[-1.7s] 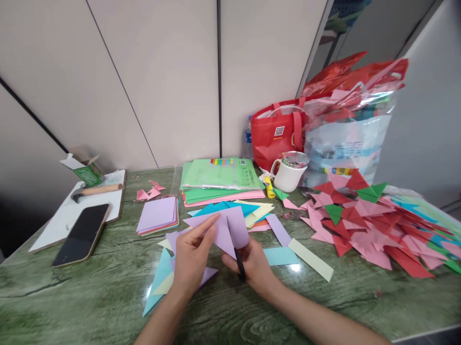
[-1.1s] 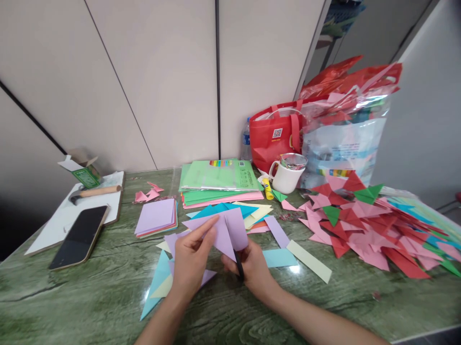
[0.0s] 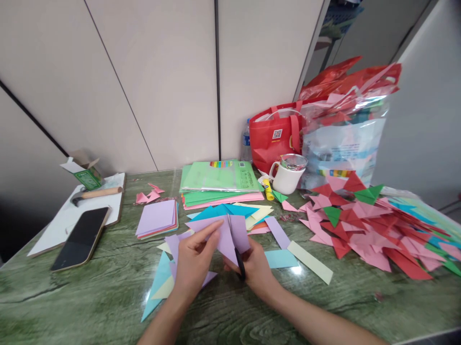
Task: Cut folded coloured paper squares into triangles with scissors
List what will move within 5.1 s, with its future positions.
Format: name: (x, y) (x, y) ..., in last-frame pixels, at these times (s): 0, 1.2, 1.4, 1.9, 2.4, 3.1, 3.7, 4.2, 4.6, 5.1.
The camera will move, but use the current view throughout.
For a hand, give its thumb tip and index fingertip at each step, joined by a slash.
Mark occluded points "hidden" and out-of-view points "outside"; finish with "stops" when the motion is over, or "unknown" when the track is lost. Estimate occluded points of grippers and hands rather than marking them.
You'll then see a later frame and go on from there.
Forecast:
black-handled scissors: (238, 260) (271, 227) (278, 228) (271, 223) (275, 222) (269, 231) (268, 234) (248, 246) (237, 250) (233, 251)
folded purple paper triangle: (220, 236) (194, 231) (193, 239) (161, 249) stops
purple paper strip: (240, 232) (286, 229) stops
folded bright blue paper triangle: (211, 211) (211, 211) (211, 211) (214, 217) (223, 211) (221, 205) (224, 209) (201, 193) (210, 187) (213, 190)
folded bright blue paper piece: (242, 210) (242, 210) (242, 210) (234, 215) (245, 198) (257, 208) (262, 212) (234, 197) (248, 193) (250, 200)
left hand: (219, 234)/(222, 223) (197, 225)/(201, 222) (192, 227)/(194, 222) (218, 242)/(222, 234) (217, 237)/(225, 222) (217, 239)/(227, 233) (220, 237)/(223, 242) (210, 210)/(206, 195) (219, 209)/(210, 192) (221, 214)/(214, 197)
right hand: (218, 258)/(230, 251) (270, 217)/(266, 211) (280, 215)/(269, 209) (274, 212)/(263, 206) (278, 214)/(267, 205) (255, 218)/(259, 214) (253, 222)/(259, 213) (228, 247)/(233, 234) (219, 265)/(223, 249) (225, 269)/(215, 240)

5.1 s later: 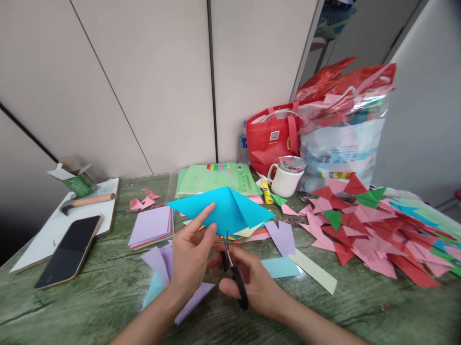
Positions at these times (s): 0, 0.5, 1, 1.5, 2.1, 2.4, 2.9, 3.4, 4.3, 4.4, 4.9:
folded bright blue paper piece: (249, 211) (247, 212) (248, 213) (248, 212) (249, 213) (249, 213) (249, 213) (250, 214) (255, 220) stops
left hand: (218, 224)/(211, 205) (220, 228)/(213, 206) (221, 228)/(214, 206) (221, 229)/(213, 206) (222, 230)/(213, 206) (221, 231)/(213, 206) (222, 232)/(213, 207) (214, 227)/(211, 210) (224, 233)/(220, 213) stops
right hand: (223, 289)/(212, 253) (219, 282)/(213, 257) (218, 285)/(213, 257) (218, 282)/(222, 269) (219, 279)/(227, 275) (219, 278)/(220, 270) (218, 273)/(218, 267) (218, 275)/(218, 262) (218, 276)/(222, 264) (218, 274)/(223, 264) (219, 279)/(228, 269)

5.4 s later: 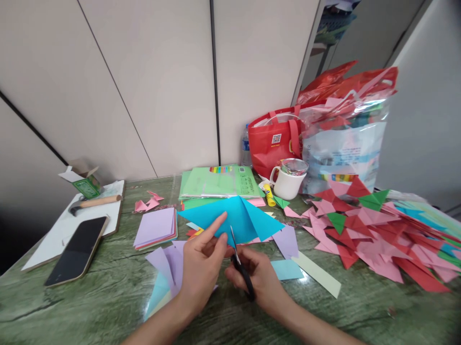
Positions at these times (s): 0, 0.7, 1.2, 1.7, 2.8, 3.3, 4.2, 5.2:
black-handled scissors: (238, 261) (237, 260) (235, 256) (238, 254) (237, 253) (236, 251) (242, 255) (242, 256)
folded bright blue paper triangle: (212, 215) (217, 220) (218, 219) (219, 222) (219, 222) (218, 221) (221, 227) (222, 228)
left hand: (228, 235)/(224, 214) (217, 226)/(212, 207) (217, 224)/(215, 206) (219, 227)/(217, 208) (219, 225)/(216, 208) (220, 225)/(217, 207) (221, 228)/(221, 212) (221, 228)/(222, 212)
right hand: (222, 274)/(232, 271) (222, 268)/(225, 264) (223, 280)/(230, 254) (227, 266)/(229, 252) (225, 268)/(230, 256) (225, 269)/(230, 255) (226, 264)/(230, 249) (227, 262)/(233, 249)

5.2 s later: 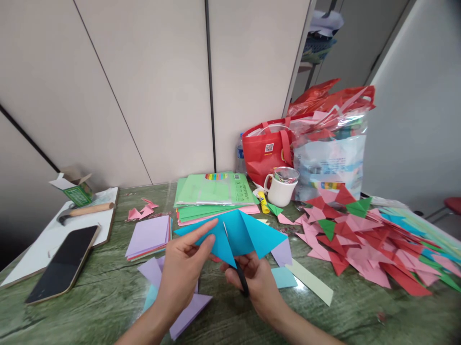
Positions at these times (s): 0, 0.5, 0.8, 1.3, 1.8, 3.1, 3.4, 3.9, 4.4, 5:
folded bright blue paper triangle: (218, 237) (218, 237) (218, 238) (218, 237) (213, 233) (221, 241) (226, 247) stops
folded bright blue paper piece: (256, 235) (257, 234) (256, 235) (247, 229) (240, 226) (245, 232) (252, 235) stops
left hand: (216, 237)/(217, 220) (217, 237)/(218, 221) (216, 237)/(218, 222) (216, 238)/(217, 223) (211, 232)/(211, 216) (217, 241)/(219, 225) (224, 245)/(225, 229) stops
right hand: (222, 271)/(228, 258) (221, 273)/(226, 258) (222, 272)/(227, 261) (220, 274)/(230, 262) (225, 278)/(237, 263) (233, 296)/(217, 264) (225, 290)/(221, 260) (224, 282)/(222, 260) (221, 283)/(222, 259) (220, 284)/(222, 258)

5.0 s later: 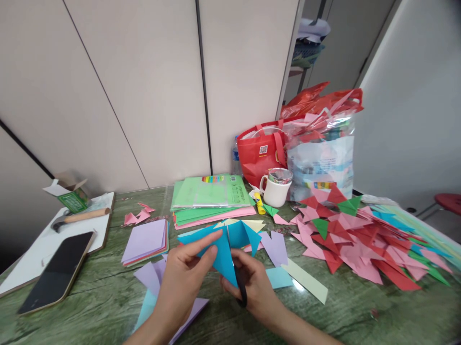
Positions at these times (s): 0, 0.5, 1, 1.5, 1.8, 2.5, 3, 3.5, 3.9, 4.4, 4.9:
black-handled scissors: (237, 272) (236, 271) (224, 312) (247, 259) (270, 257) (248, 238) (247, 226) (216, 277) (218, 276) stops
folded bright blue paper triangle: (221, 249) (222, 250) (170, 293) (154, 295) (146, 296) stops
folded bright blue paper piece: (245, 236) (247, 236) (235, 304) (235, 304) (233, 298) (225, 278) (213, 242) (182, 214) (192, 221) (193, 223) (192, 225)
left hand: (220, 248)/(222, 233) (222, 250)/(224, 234) (177, 278)/(180, 259) (192, 267)/(197, 262) unknown
right hand: (214, 287)/(217, 261) (215, 283)/(215, 269) (214, 333)/(214, 310) (241, 269)/(240, 257) (255, 257)/(256, 245) (231, 250)/(235, 229) (230, 233)/(233, 220) (205, 312)/(203, 276) (208, 308)/(205, 274) (211, 299)/(206, 273) (210, 298)/(207, 274)

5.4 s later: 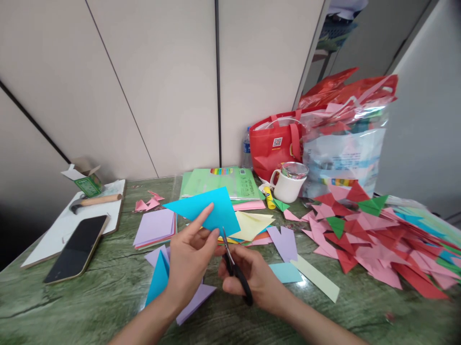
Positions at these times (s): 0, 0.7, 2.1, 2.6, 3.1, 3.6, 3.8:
folded bright blue paper piece: (212, 211) (214, 210) (217, 213) (220, 213) (224, 219) stops
left hand: (222, 230)/(211, 204) (222, 230)/(208, 205) (223, 233)/(217, 211) (219, 227)/(210, 204) (219, 227)/(218, 210) stops
right hand: (221, 289)/(216, 259) (218, 280)/(218, 263) (216, 278)/(224, 260) (218, 271)/(224, 260) (224, 280)/(224, 254) (221, 271)/(228, 260) (223, 270)/(230, 261)

